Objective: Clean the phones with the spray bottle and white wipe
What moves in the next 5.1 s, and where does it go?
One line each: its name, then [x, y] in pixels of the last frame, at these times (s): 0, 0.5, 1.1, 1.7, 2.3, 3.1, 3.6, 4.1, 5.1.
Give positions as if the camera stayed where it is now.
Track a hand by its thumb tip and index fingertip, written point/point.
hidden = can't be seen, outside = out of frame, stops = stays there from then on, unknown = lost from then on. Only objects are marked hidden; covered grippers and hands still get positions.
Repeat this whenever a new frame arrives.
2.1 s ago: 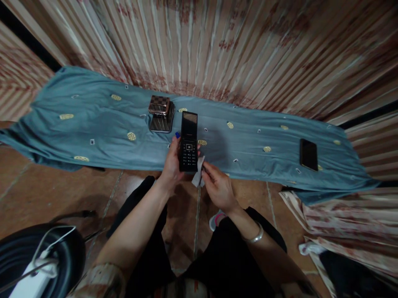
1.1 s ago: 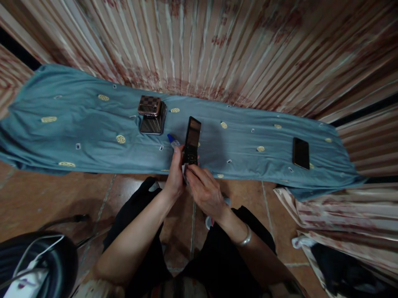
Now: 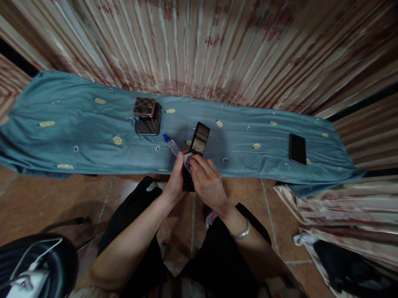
black flip phone: [197, 151] [193, 152] [194, 155] [192, 153] [191, 153] [184, 148] [181, 146] [190, 151] [205, 166]
white wipe: [188, 161] [194, 160] [194, 158] [194, 159] [186, 164] [177, 176] [185, 176] [181, 173] [210, 142]
left hand: [180, 147]/[192, 153] [179, 148]/[192, 151] [183, 148]/[195, 152] [180, 146]/[193, 151] [176, 146]/[191, 151] [163, 138]/[185, 140] [158, 139]/[180, 144] [171, 146]/[188, 148] [201, 162]/[207, 163]
right hand: [192, 168]/[184, 159] [198, 166]/[191, 160] [198, 164]/[191, 158] [199, 166]/[190, 159] [193, 172]/[183, 165] [182, 184]/[175, 176] [189, 182]/[181, 176] [188, 178]/[176, 172] [212, 150]/[207, 140]

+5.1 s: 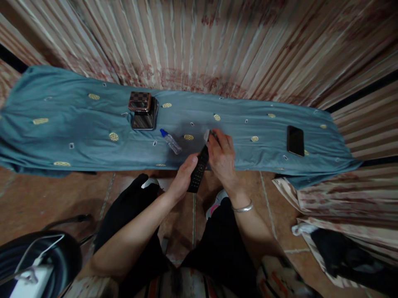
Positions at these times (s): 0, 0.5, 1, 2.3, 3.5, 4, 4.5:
black flip phone: [203, 159] [202, 161] [198, 154] hidden [169, 141] [175, 142] [173, 141]
white wipe: [207, 136] [220, 133] [211, 144] [191, 164] [178, 162] [172, 166] [176, 165]
left hand: [198, 155]/[205, 157] [199, 157]/[204, 157] [194, 149]/[195, 149] unknown
right hand: [210, 143]/[204, 133] [220, 136]/[216, 132] [212, 133]/[207, 142] [187, 150]/[189, 165] [180, 170]/[172, 162] [177, 174]/[168, 168] [179, 173]/[171, 166]

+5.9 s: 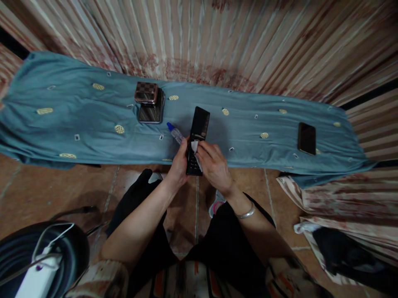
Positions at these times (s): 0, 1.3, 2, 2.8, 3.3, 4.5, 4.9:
black flip phone: [197, 139] [211, 153] [202, 149] [192, 152] [193, 155] [197, 162] [198, 160]
white wipe: [195, 148] [232, 132] [228, 141] [198, 158] [202, 160] [197, 145] [195, 142]
left hand: [187, 136]/[195, 139] [206, 147]/[211, 148] [192, 144]/[203, 145] [183, 138]/[194, 133] [185, 138]/[197, 136] [197, 143]/[203, 142] [196, 141]/[202, 142]
right hand: [197, 154]/[190, 147] [233, 126]/[229, 126] [229, 136]/[228, 132] [202, 165]/[192, 160] [205, 162]/[195, 157] [203, 155]/[193, 145] [201, 152]/[191, 143]

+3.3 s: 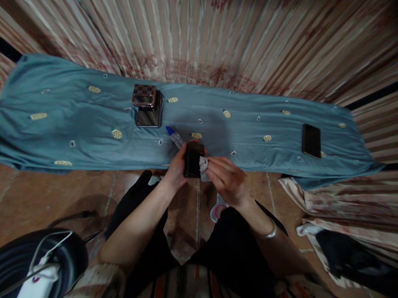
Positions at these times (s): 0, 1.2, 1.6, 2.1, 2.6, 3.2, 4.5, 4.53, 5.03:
black flip phone: [194, 160] [199, 168] [199, 166] [194, 154] [203, 148] [190, 154] [200, 157] [201, 157] [200, 152]
white wipe: [204, 167] [198, 151] [196, 148] [201, 139] [210, 132] [191, 138] [203, 137] [203, 137] [207, 138]
left hand: [186, 143]/[198, 140] [198, 148]/[205, 146] [198, 146]/[203, 147] [187, 133]/[195, 133] [198, 126]/[207, 127] [188, 132]/[196, 132] [199, 137]/[208, 137] [199, 138]/[208, 137] [197, 132]/[206, 133]
right hand: [207, 170]/[196, 164] [204, 161]/[194, 151] [202, 158]/[192, 148] [207, 146]/[196, 136] [213, 140]/[204, 131] [197, 149]/[186, 140] [207, 149]/[198, 135] [208, 148]/[199, 135] [210, 148]/[202, 135]

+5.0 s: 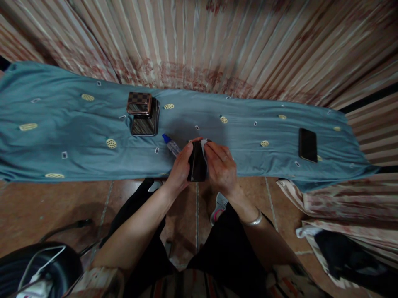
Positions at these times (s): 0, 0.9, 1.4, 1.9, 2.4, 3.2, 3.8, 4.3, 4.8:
black flip phone: [198, 161] [193, 155] [186, 150] [190, 155] [195, 159] [190, 152] [186, 151] [192, 157] [200, 169]
white wipe: [204, 147] [188, 159] [184, 161] [194, 155] [195, 153] [183, 167] [190, 163] [196, 157] [202, 150]
left hand: [194, 142]/[203, 142] [186, 138]/[197, 135] [175, 131]/[186, 127] [181, 132]/[192, 131] [191, 139]/[201, 138] [180, 134]/[191, 131] [176, 129]/[187, 128] [186, 134]/[197, 134] [203, 149]/[211, 149]
right hand: [208, 157]/[199, 145] [195, 169]/[183, 159] [189, 173]/[178, 163] [199, 164]/[189, 156] [199, 163]/[189, 154] [189, 177]/[179, 167] [196, 171]/[185, 161] [201, 167]/[191, 158] [206, 161]/[197, 148]

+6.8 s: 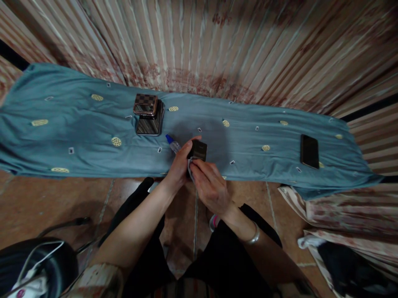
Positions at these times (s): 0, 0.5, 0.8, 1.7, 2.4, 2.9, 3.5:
black flip phone: [197, 156] [194, 154] [192, 153] [193, 153] [189, 152] [197, 161] [201, 171]
white wipe: [190, 166] [186, 169] [191, 167] [190, 165] [195, 165] [204, 160] [203, 155]
left hand: [192, 141]/[200, 138] [186, 139]/[196, 135] [184, 136]/[193, 133] [183, 138]/[195, 134] [180, 135]/[193, 132] [193, 141]/[203, 141] [203, 149]/[210, 150]
right hand: [194, 175]/[186, 165] [191, 177]/[183, 169] [197, 175]/[188, 167] [196, 174]/[188, 166] [200, 171]/[192, 162] [208, 162]/[201, 153] [210, 163]/[200, 152]

